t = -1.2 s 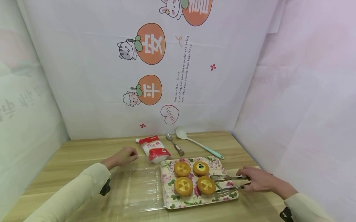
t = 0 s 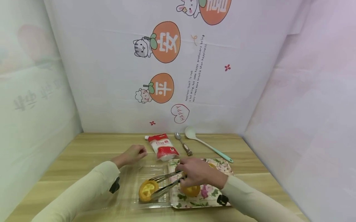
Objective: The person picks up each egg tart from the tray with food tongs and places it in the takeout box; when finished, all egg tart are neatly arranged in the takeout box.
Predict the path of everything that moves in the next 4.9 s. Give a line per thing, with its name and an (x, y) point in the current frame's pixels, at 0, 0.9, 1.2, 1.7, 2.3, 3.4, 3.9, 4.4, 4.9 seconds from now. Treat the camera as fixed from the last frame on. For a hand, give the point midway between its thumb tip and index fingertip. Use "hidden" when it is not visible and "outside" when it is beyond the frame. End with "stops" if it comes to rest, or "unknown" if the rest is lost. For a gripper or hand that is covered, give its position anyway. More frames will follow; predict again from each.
metal food tongs: (167, 181) (161, 182) (163, 180) (163, 180) (206, 174) (212, 176) (180, 171) (175, 171) (178, 169)
egg tart with yellow fruit pieces: (149, 191) (143, 193) (143, 193) (143, 195) stops
egg tart with yellow fruit pieces: (191, 190) (191, 190) (191, 190) (191, 190) (191, 190) (189, 178) (163, 182) (160, 186) (163, 186)
right hand: (183, 177) (175, 179) (178, 178) (178, 178) (217, 174) (225, 176) (193, 169) (188, 169) (189, 167)

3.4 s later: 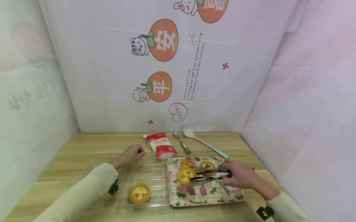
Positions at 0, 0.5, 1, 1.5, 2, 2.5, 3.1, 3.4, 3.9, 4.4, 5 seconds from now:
metal food tongs: (210, 175) (180, 171) (174, 172) (176, 168) (214, 164) (232, 170) (229, 166) (213, 158) (166, 165) (165, 165) (208, 158)
egg tart with yellow fruit pieces: (187, 176) (161, 181) (158, 185) (161, 185) stops
egg tart with blueberries: (207, 166) (207, 166) (207, 166) (207, 166) (207, 166) (207, 166) (210, 161) (193, 154) (144, 174) stops
right hand: (223, 175) (191, 168) (186, 168) (187, 166) (227, 165) (245, 173) (242, 169) (226, 161) (176, 163) (175, 163) (220, 159)

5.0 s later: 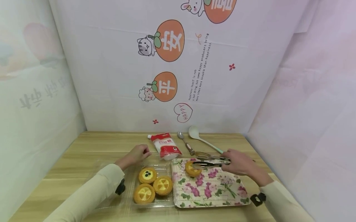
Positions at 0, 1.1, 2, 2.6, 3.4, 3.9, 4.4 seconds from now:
metal food tongs: (211, 160) (188, 158) (177, 156) (178, 156) (242, 165) (252, 187) (250, 184)
egg tart with yellow fruit pieces: (194, 169) (170, 162) (163, 168) stops
left hand: (153, 154) (153, 154) (153, 154) (153, 154) (132, 147) unknown
right hand: (223, 162) (202, 158) (190, 155) (192, 155) (252, 172) (254, 186) (219, 171)

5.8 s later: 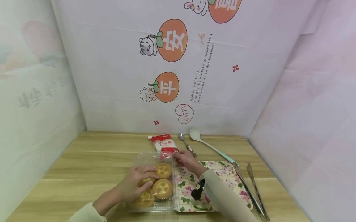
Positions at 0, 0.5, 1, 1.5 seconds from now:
right hand: (177, 156) (178, 158) (182, 195) unknown

